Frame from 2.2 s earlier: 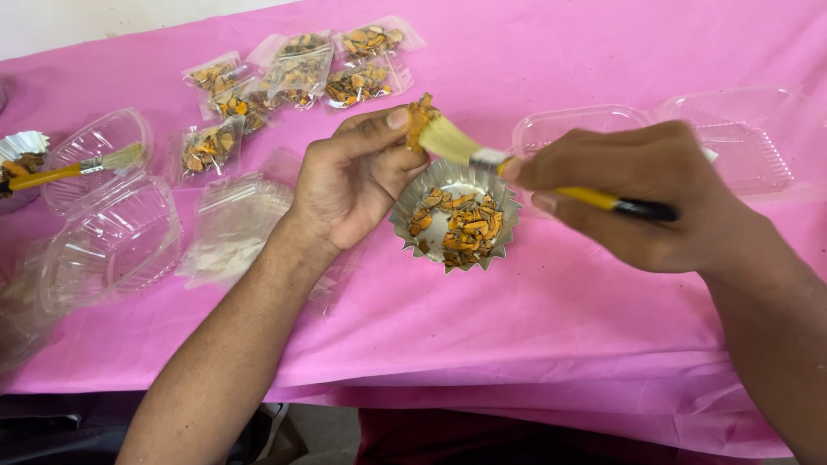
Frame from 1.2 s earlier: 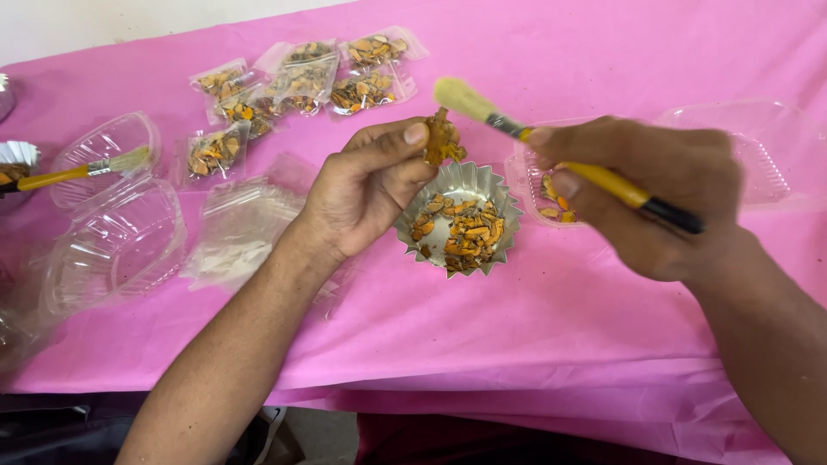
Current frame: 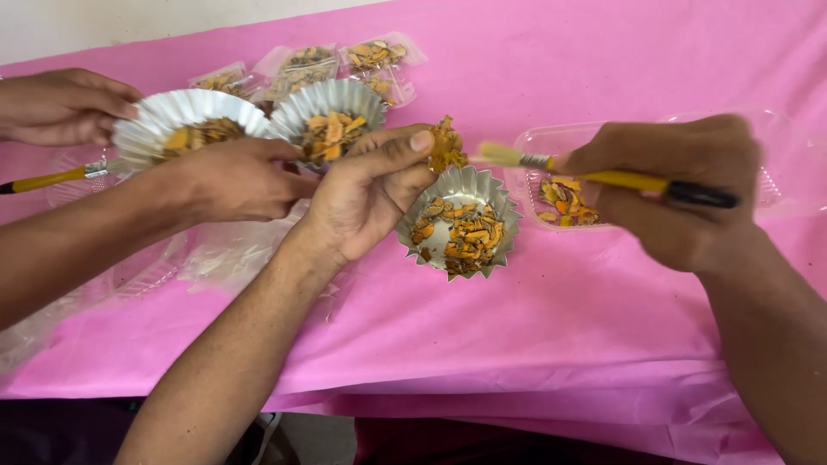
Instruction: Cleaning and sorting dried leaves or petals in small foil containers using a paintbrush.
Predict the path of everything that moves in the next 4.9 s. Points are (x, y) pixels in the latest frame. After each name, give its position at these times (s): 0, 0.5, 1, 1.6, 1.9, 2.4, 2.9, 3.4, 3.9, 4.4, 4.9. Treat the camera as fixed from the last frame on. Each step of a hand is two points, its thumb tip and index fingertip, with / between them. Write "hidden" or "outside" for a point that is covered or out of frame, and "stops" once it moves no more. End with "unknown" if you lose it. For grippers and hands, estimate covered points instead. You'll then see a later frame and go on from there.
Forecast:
yellow-handled paintbrush: (601, 176) (596, 162) (585, 206) (508, 110) (524, 112) (602, 99) (579, 126) (557, 179) (536, 171) (522, 214) (516, 225)
large dried orange slice: (446, 146) (449, 152) (446, 148) (437, 143) (460, 155) (441, 140) (430, 129) (432, 135) (432, 141) (439, 138) (440, 132)
left hand: (426, 145)/(432, 153) (428, 150)/(424, 152) (430, 147)/(410, 161) (435, 140)/(437, 150) (432, 153)/(447, 171) (420, 131)/(418, 158) (409, 119)/(397, 148) (415, 125)/(400, 161) (419, 129)/(409, 159) (418, 131)/(405, 161) (419, 127)/(436, 141)
right hand: (584, 180)/(565, 165) (588, 180)/(579, 152) (566, 209)/(553, 189) (448, 160)/(446, 145) (483, 138)/(477, 147) (659, 81)/(585, 55) (624, 119)/(562, 127) (590, 144)/(534, 160) (569, 161)/(525, 157) (539, 207)/(509, 197) (539, 262)/(505, 219)

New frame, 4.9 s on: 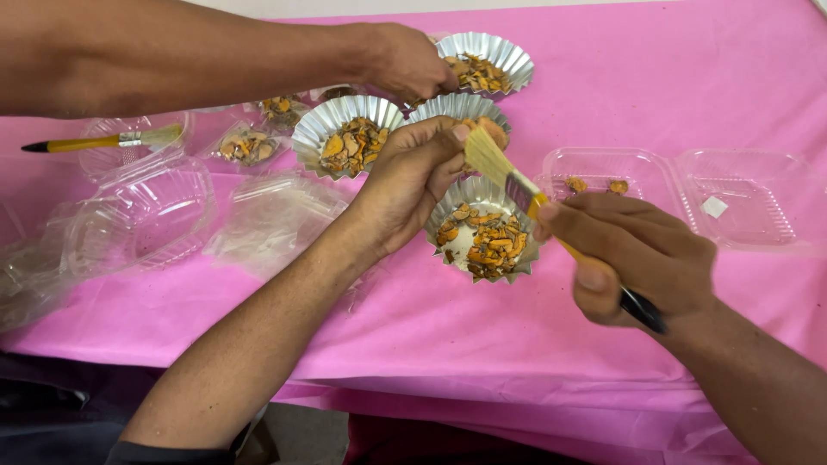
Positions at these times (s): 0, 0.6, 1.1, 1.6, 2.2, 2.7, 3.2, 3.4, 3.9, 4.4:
yellow-handled paintbrush: (560, 229) (607, 194) (625, 188) (616, 167) (609, 176) (607, 191) (631, 198) (659, 118) (575, 157) (662, 138)
large dried orange slice: (486, 134) (492, 147) (487, 153) (490, 157) (493, 158) (494, 151) (493, 150) (496, 155) (532, 184) (634, 179)
left hand: (466, 127)/(480, 143) (482, 154)/(479, 166) (479, 146)/(475, 164) (479, 146)/(466, 169) (489, 146)/(500, 174) (479, 145)/(474, 163) (480, 144)/(464, 167) (480, 150)/(468, 170) (515, 189)/(512, 198) (483, 207)/(473, 216)
right hand: (583, 265)/(545, 223) (674, 186)/(602, 168) (683, 157)/(604, 159) (670, 139)/(598, 149) (643, 146)/(576, 164) (655, 152)/(582, 169) (667, 154)/(599, 176) (686, 108)/(624, 112) (549, 180)/(550, 173) (646, 172)/(654, 178)

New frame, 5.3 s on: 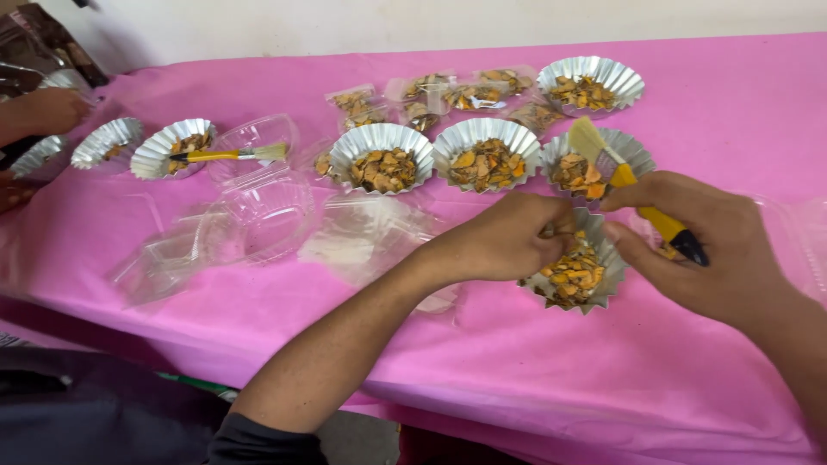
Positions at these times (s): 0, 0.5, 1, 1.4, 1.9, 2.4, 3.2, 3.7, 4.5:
yellow-handled paintbrush: (637, 194) (646, 191) (630, 203) (620, 207) (628, 205) (709, 212) (744, 187) (714, 219) (645, 199)
small dried orange slice: (570, 236) (596, 216) (599, 213) (592, 218) (596, 211) (585, 192) (569, 179) (573, 193) (603, 210)
left hand: (569, 240)/(559, 253) (586, 218)/(579, 236) (587, 207)/(573, 225) (585, 220)/(573, 236) (592, 211)/(563, 234) (584, 191)/(557, 209) (559, 184)/(563, 182) (568, 195)/(569, 198) (600, 214)/(599, 230)
right hand: (608, 231)/(605, 212) (598, 231)/(609, 207) (613, 227)/(604, 219) (602, 233)/(592, 214) (602, 225)/(600, 212) (704, 219)/(678, 187) (737, 199)/(719, 165) (697, 216)/(674, 208) (616, 215)/(614, 213)

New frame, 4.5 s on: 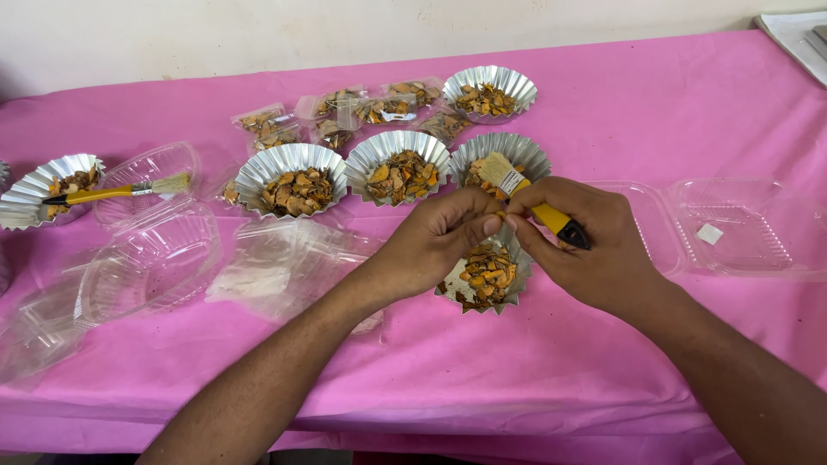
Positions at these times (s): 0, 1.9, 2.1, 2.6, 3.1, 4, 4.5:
yellow-handled paintbrush: (535, 201) (675, 195) (567, 237) (563, 209) (500, 202) (509, 204) (540, 237)
small dried orange slice: (501, 216) (545, 186) (471, 194) (456, 192) (480, 221) (483, 219) (453, 189)
left hand: (498, 221)/(501, 234) (532, 179)/(550, 189) (463, 184)/(473, 207) (448, 188)/(469, 197) (474, 216)/(482, 227) (480, 217)/(498, 218) (446, 187)/(464, 180)
right hand: (513, 219)/(510, 218) (659, 202)/(666, 208) (567, 244)/(549, 228) (563, 211)/(546, 190) (471, 234)/(463, 217) (476, 228)/(471, 202) (525, 228)/(518, 223)

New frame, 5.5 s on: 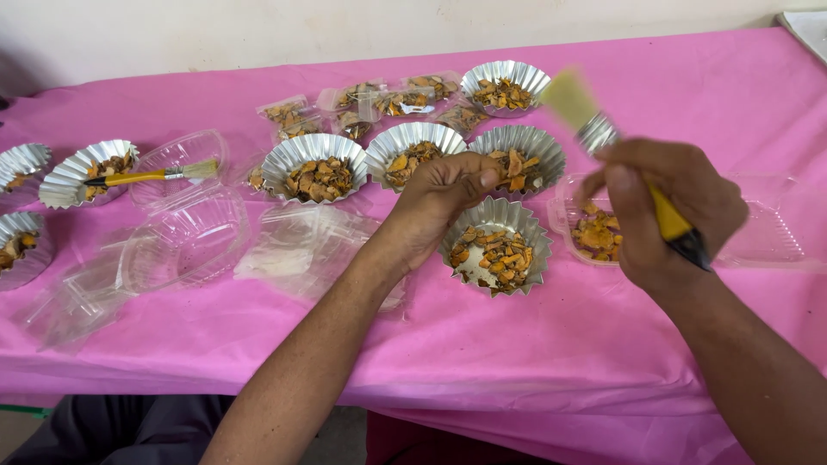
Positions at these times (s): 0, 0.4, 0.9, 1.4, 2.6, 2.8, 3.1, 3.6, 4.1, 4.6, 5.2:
yellow-handled paintbrush: (627, 172) (582, 165) (652, 139) (588, 169) (582, 177) (581, 167) (569, 174) (573, 175) (652, 150) (631, 170) (588, 213)
small dried orange slice: (500, 176) (523, 200) hidden hidden hidden hidden hidden hidden hidden hidden hidden
dried orange-brown slice: hidden hidden hidden (508, 208) (496, 182) (496, 182) (515, 190) (516, 194) (497, 168) (493, 168) (491, 173)
left hand: (496, 173)/(489, 194) (518, 200)/(512, 225) (484, 265)/(479, 273) (507, 208)/(508, 213) (493, 175)/(510, 176) (492, 179)/(506, 185) (502, 188)/(512, 197) (508, 189)/(522, 197) (488, 174)/(501, 161) (483, 173)/(500, 161) (488, 178)/(503, 164)
right hand: (624, 164)/(610, 158) (537, 205)/(536, 185) (608, 176)/(605, 171) (531, 226)/(539, 180) (568, 185)/(547, 170) (529, 199)/(528, 168) (505, 209)/(515, 180) (515, 209)/(517, 188) (662, 154)/(635, 125) (674, 165)/(617, 141) (593, 199)/(555, 198)

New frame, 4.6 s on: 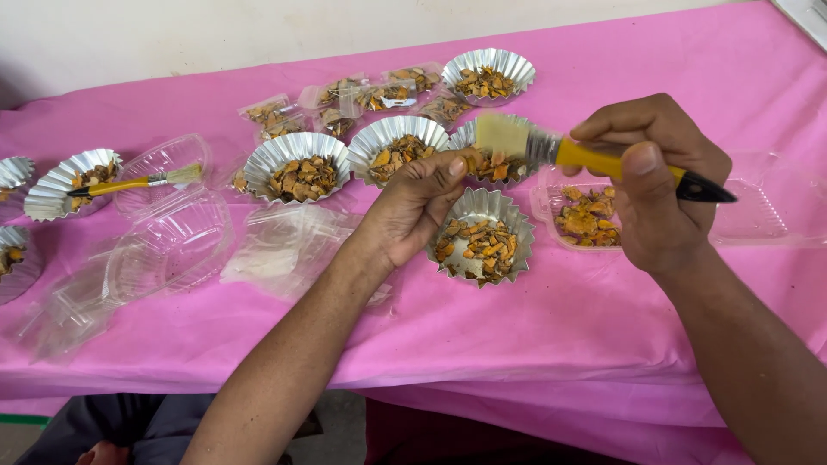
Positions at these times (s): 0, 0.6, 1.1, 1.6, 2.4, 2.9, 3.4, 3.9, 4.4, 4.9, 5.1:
yellow-handled paintbrush: (598, 159) (562, 204) (578, 190) (594, 187) (561, 202) (521, 172) (527, 172) (516, 176) (524, 172) (598, 173) (580, 196)
dried orange-brown slice: (472, 163) (469, 168) (470, 166) (471, 164) (472, 173) (494, 183) (488, 182) (489, 184) (479, 173) (468, 164) (470, 167)
left hand: (461, 168)/(479, 155) (466, 173)/(482, 158) (466, 169)/(487, 158) (463, 169)/(483, 163) (469, 173)/(481, 173) (494, 181)/(496, 187) (478, 181)/(495, 186) (480, 181)/(490, 200) (471, 172)/(480, 190) (462, 169)/(470, 172) (465, 171)/(479, 169)
right hand: (636, 152)/(586, 131) (565, 190)/(529, 191) (598, 168)/(555, 164) (616, 157)/(566, 159) (563, 190)/(532, 189) (491, 195)/(485, 174) (495, 194)/(487, 172) (495, 199)/(481, 176) (505, 189)/(488, 158) (600, 166)/(576, 146) (569, 190)/(546, 183)

